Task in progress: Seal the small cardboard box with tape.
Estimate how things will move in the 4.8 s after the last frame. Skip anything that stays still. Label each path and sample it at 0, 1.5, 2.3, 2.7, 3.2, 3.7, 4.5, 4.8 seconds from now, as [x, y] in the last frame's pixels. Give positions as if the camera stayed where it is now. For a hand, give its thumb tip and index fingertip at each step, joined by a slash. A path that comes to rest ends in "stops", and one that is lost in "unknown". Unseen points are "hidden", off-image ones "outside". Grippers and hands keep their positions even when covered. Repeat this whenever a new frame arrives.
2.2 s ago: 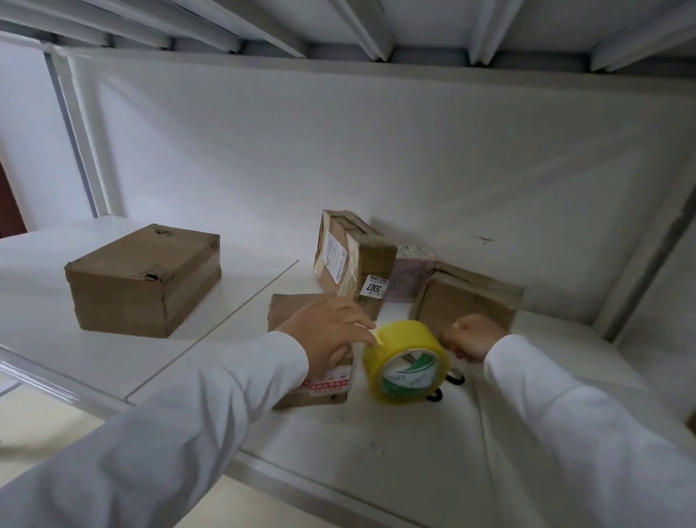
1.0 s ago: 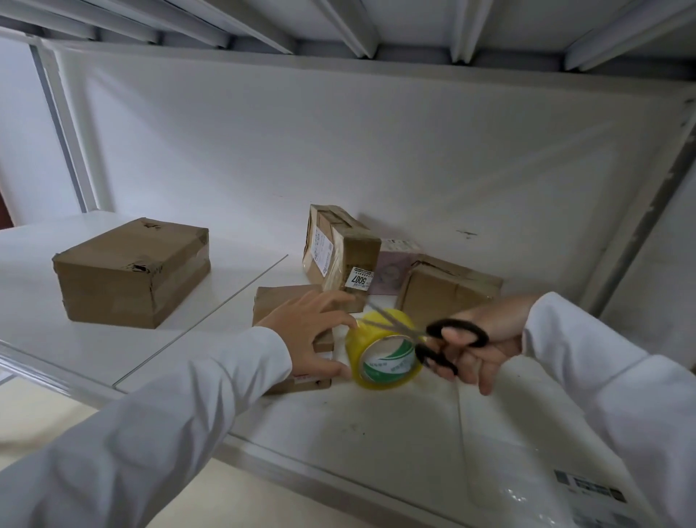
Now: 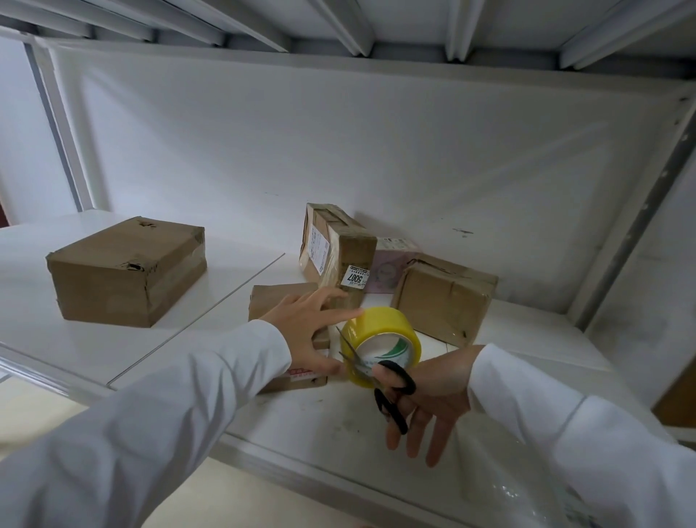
small cardboard box with red and white label: [288, 336] [290, 336] [290, 337] [290, 336] [291, 337] [285, 329] [256, 302] [256, 302]
yellow tape roll: [381, 345] [378, 344] [377, 347] [377, 347] [394, 348] [403, 352] [395, 349] [393, 350]
black-handled scissors: [381, 381] [357, 380] [434, 352] [440, 381] stops
left hand: [346, 366]/[364, 306] [344, 352]/[359, 309] [351, 356]/[357, 309] [346, 332]/[359, 306] [341, 310]/[338, 298] [327, 336]/[347, 308] [371, 296]/[360, 313] [384, 307]/[369, 328]
right hand: [354, 366]/[382, 426] [336, 362]/[346, 400] [441, 335]/[425, 388] [422, 335]/[434, 344] [390, 304]/[382, 314] [411, 308]/[401, 311] [396, 300]/[388, 328] [389, 301]/[388, 330]

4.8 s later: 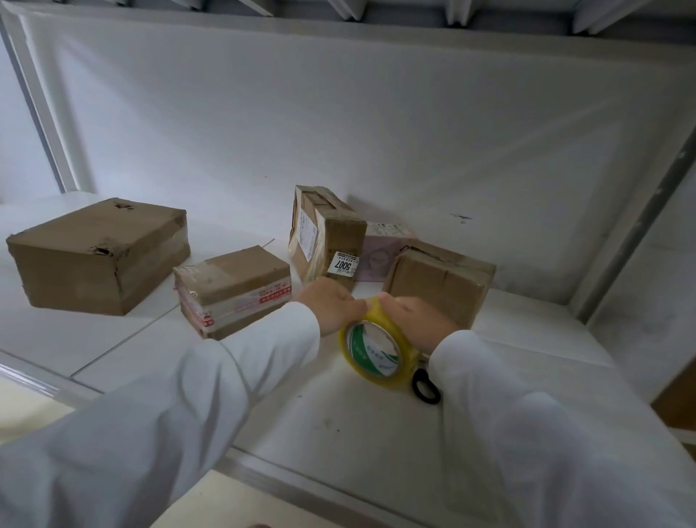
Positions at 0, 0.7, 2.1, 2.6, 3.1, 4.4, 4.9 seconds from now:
left hand: [369, 297]/[354, 320] [372, 296]/[346, 307] [365, 295]/[347, 310] [369, 300]/[347, 308] [361, 301]/[344, 320] [366, 303]/[349, 305] unknown
right hand: [376, 291]/[375, 322] [366, 299]/[371, 322] [375, 291]/[377, 325] [373, 294]/[376, 321] [375, 294]/[385, 323] [377, 339]/[379, 318] [365, 316]/[371, 324]

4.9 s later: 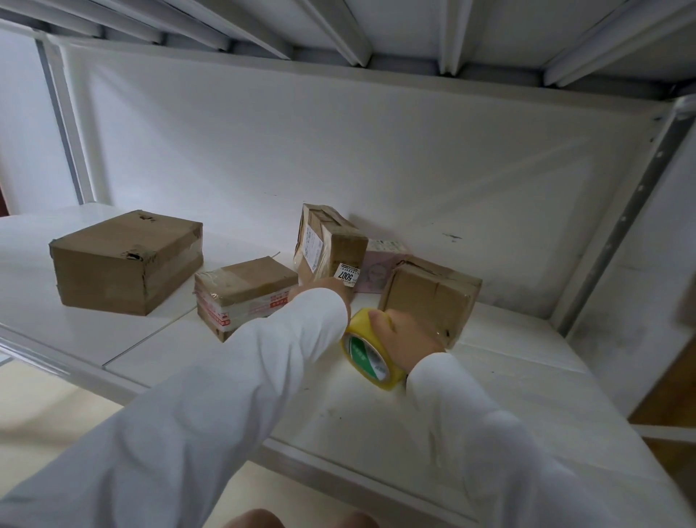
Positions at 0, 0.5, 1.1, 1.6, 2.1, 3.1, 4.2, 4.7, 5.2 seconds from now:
small cardboard box with red and white label: [246, 296] [246, 296] [246, 296] [246, 296] [246, 296] [246, 296] [251, 298] [262, 342] [261, 346]
yellow tape roll: [373, 348] [369, 348] [365, 346] [369, 349] [365, 349] [366, 345] [350, 336] [352, 342] [372, 347]
right hand: [366, 317]/[371, 326] [356, 349]/[366, 303] [356, 308]/[362, 328] [360, 314]/[367, 336] [359, 315]/[362, 333] [353, 302]/[349, 296] [335, 289]/[333, 294] [336, 295]/[334, 301] [373, 297]/[370, 298]

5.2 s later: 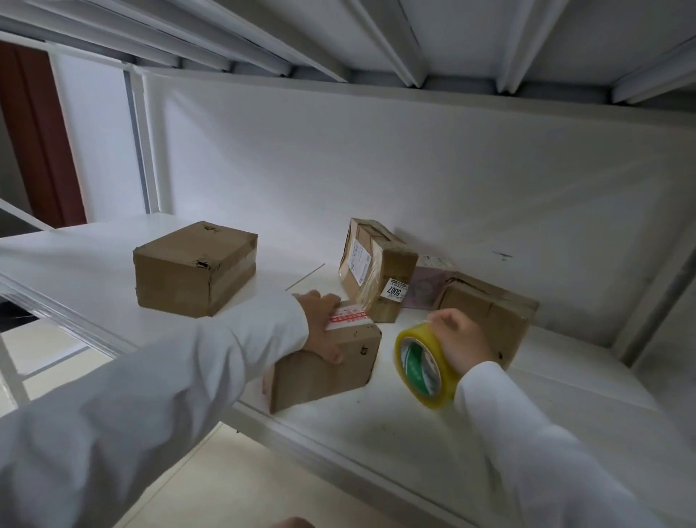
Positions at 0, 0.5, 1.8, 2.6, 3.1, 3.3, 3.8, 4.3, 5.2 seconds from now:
small cardboard box with red and white label: [322, 357] [320, 357] [326, 371] [326, 371] [326, 371] [326, 371] [326, 371] [326, 371] [332, 371]
yellow tape roll: [426, 366] [449, 367] [427, 359] [429, 366] [425, 355] [428, 345] [407, 337] [418, 374] [421, 368]
left hand: [352, 355]/[344, 298] [335, 327]/[344, 312] [385, 292]/[380, 303] [345, 315]/[342, 333] [346, 304]/[339, 323] [347, 288]/[337, 305] [338, 295]/[329, 314] [400, 273]/[393, 277] [324, 326]/[300, 354]
right hand: [429, 315]/[425, 316] [411, 317]/[413, 320] [437, 318]/[423, 324] [390, 312]/[404, 330] [391, 302]/[406, 332] [399, 289]/[402, 319] [391, 314]/[380, 315] [406, 349]/[413, 308] [400, 330]/[411, 329]

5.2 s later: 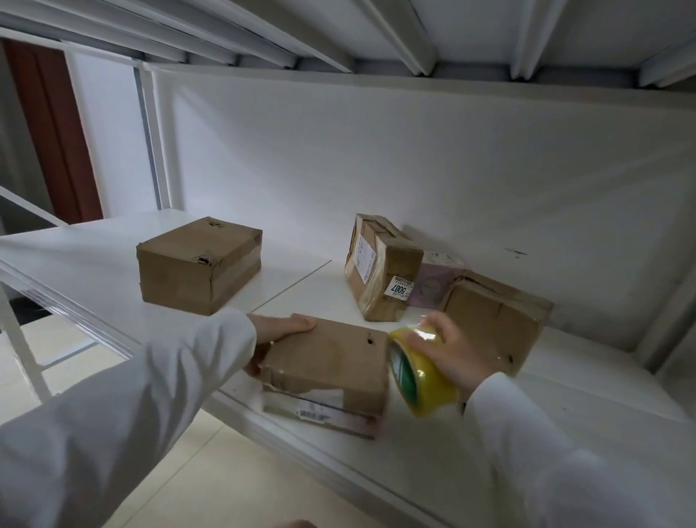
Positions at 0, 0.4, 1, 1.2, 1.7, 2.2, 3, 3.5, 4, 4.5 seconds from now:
small cardboard box with red and white label: [325, 373] [355, 339] [310, 342] [307, 341] [313, 345] [313, 345] [324, 347] [319, 350] [306, 344] [298, 347]
yellow tape roll: [422, 371] [429, 361] [429, 365] [426, 377] [419, 391] [412, 391] [393, 389] [389, 390] [380, 347] [354, 312]
left hand: [322, 325]/[298, 353] [345, 311]/[325, 293] [306, 341]/[291, 279] [323, 312]/[323, 292] [398, 325]/[389, 321] [376, 276]/[384, 319] [348, 292]/[348, 307] [365, 302]/[363, 297] [351, 301]/[341, 286] [316, 287]/[294, 294]
right hand: [400, 331]/[412, 329] [410, 321]/[433, 315] [413, 319]/[424, 315] [401, 320]/[406, 326] [390, 305]/[384, 323] [367, 342]/[382, 341] [344, 336]/[364, 340] [339, 342]/[356, 338] [373, 321]/[381, 322] [342, 255]/[352, 279]

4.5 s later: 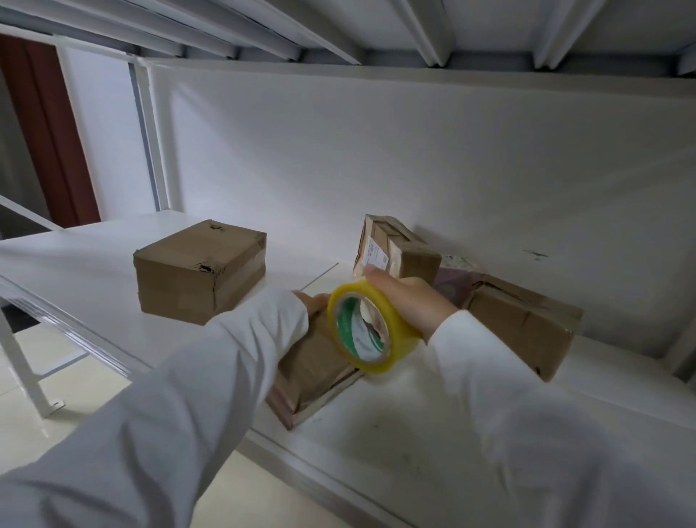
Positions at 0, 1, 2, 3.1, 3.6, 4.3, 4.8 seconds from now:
small cardboard box with red and white label: [311, 365] [317, 369] [319, 370] [332, 377] [326, 379] [321, 380] [326, 375]
yellow tape roll: [372, 326] [407, 353] [402, 398] stops
left hand: [327, 295]/[303, 303] [329, 300]/[309, 325] [325, 296]/[305, 308] [338, 303]/[329, 303] [368, 332]/[330, 306] [361, 318]/[337, 300] [351, 310]/[325, 314]
right hand: [359, 264]/[367, 288] [355, 288]/[378, 296] [358, 350]/[376, 355] [372, 355]/[379, 353] [355, 356]/[383, 345] stops

